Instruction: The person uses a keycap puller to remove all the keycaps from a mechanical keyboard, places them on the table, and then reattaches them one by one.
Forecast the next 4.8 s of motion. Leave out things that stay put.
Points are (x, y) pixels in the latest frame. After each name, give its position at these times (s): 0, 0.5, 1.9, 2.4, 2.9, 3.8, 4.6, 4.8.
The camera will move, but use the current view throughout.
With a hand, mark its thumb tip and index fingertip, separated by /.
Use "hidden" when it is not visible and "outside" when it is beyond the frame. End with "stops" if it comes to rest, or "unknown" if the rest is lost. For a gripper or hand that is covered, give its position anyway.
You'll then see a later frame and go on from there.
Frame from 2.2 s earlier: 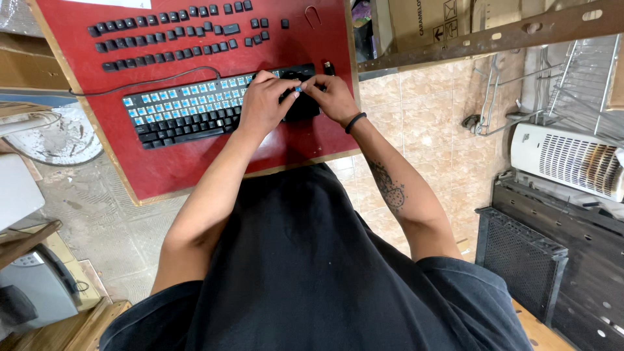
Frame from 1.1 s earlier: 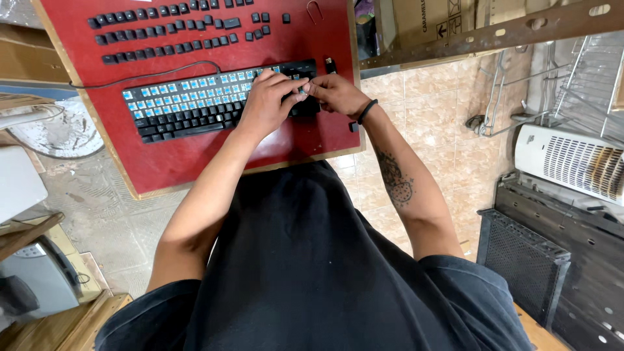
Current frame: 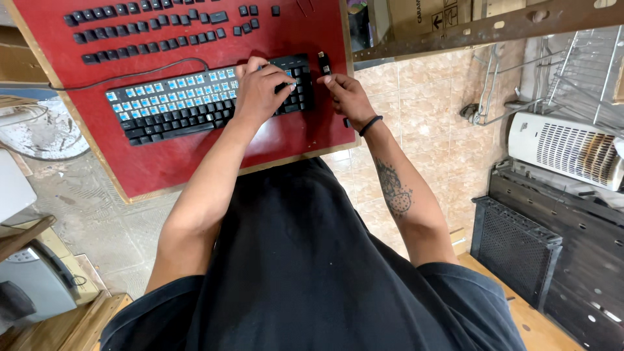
left hand: (295, 86)/(293, 83) (288, 82)/(289, 81) (286, 73)/(281, 81) (288, 77)/(283, 82) (279, 76)/(281, 76) (288, 82)/(284, 81) (288, 82)/(282, 81) (288, 80)/(276, 66)

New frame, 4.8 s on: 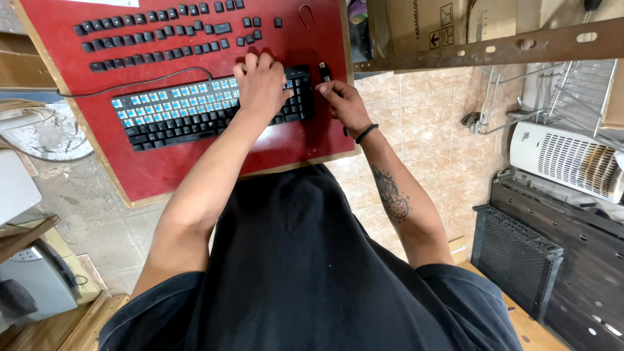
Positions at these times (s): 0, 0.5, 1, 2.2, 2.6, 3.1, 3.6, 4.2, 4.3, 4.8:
black keycap: hidden hidden hidden (279, 73) (278, 75) (311, 60) (308, 82) (293, 79) (292, 77) (286, 71)
left hand: (289, 92)/(277, 79) (289, 91)/(279, 83) (303, 98)/(301, 83) (277, 74)/(280, 72) (274, 72)/(279, 70) (276, 76)/(277, 67) (289, 98)/(287, 91) (292, 83)/(290, 72) (289, 81)/(290, 69) (280, 70)/(290, 65)
right hand: (322, 87)/(316, 90) (334, 91)/(318, 82) (313, 81)/(294, 74) (283, 74)/(273, 59) (283, 74)/(274, 63) (310, 61)/(297, 45) (304, 86)/(307, 75) (296, 86)/(294, 70) (294, 85)/(294, 70) (283, 82)/(287, 61)

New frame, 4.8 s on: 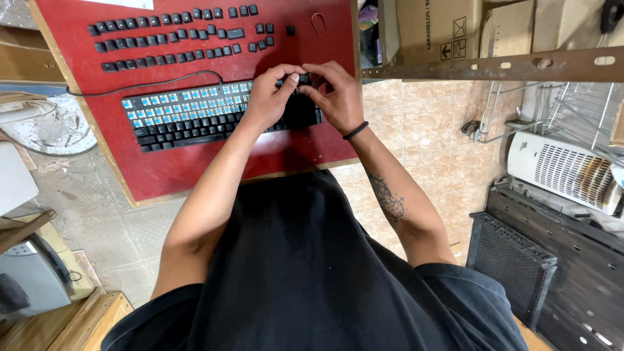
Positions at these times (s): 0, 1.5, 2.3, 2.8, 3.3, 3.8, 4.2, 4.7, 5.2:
black keycap: (304, 78) (308, 29) (303, 30) stops
left hand: (297, 76)/(307, 71) (291, 28)/(287, 22) (297, 103)/(292, 85) (299, 103)/(291, 83) (299, 103)/(292, 81) (299, 102)/(292, 81) (299, 103)/(293, 81) (307, 96)/(305, 83) (307, 86)/(306, 77)
right hand: (299, 88)/(305, 68) (305, 33)/(306, 23) (310, 97)/(306, 82) (311, 94)/(314, 86) (310, 92)/(309, 82) (310, 90)/(310, 83) (311, 87)/(306, 79) (307, 96)/(307, 81) (303, 84)/(301, 76)

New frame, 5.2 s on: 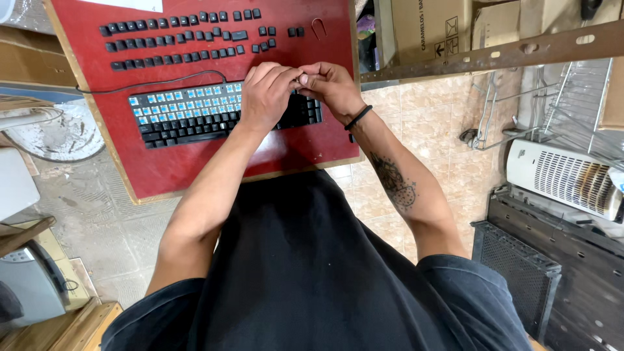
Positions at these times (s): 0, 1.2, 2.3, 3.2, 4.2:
black keycap: (301, 82) (332, 84) (335, 81) (335, 82) (312, 51)
left hand: (301, 80)/(300, 71) (301, 87)/(303, 80) (301, 81)/(298, 86) (301, 83)/(295, 81) (223, 114)/(217, 115)
right hand: (298, 79)/(297, 73) (331, 82)/(326, 79) (334, 82)/(329, 77) (332, 84)/(330, 76) (314, 54)/(307, 44)

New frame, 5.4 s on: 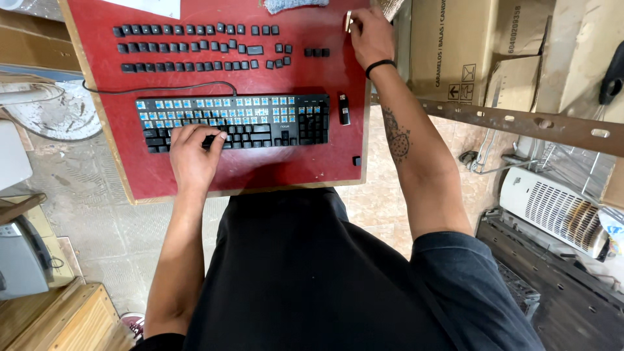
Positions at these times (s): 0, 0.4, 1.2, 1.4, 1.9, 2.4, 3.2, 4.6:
black keycap: (317, 110) (317, 110) (325, 109) (326, 108) (325, 108) (331, 107) (327, 105) (334, 54)
left hand: (224, 133)/(219, 133) (273, 129)/(268, 116) (286, 125)/(288, 96) (286, 124)/(289, 95) (286, 125)/(289, 96) (300, 116)/(305, 96) (330, 110)/(328, 97) (258, 118)/(254, 110)
right hand: (356, 22)/(349, 16) (336, 81)/(333, 77) (326, 116)/(324, 106) (325, 113)/(325, 102) (324, 112)/(331, 104) (331, 110)/(333, 105) (328, 102)/(328, 93) (342, 58)/(337, 41)

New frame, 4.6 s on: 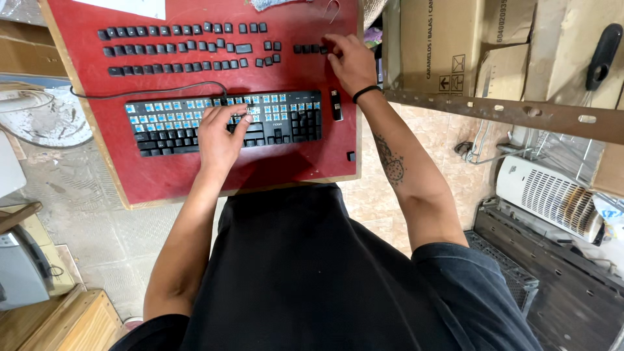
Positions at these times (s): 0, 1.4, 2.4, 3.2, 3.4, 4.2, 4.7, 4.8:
left hand: (250, 116)/(246, 108) (261, 124)/(258, 116) (291, 118)/(292, 110) (301, 115)/(296, 105) (293, 106)/(292, 95) (290, 116)/(295, 113) (284, 109)/(290, 110) (288, 108)/(288, 112)
right hand: (332, 52)/(327, 35) (332, 58)/(334, 61) (306, 116)/(306, 109) (311, 108)/(306, 99) (330, 92)/(325, 85) (313, 109)/(308, 103) (310, 112)/(307, 108) (311, 112)/(307, 109)

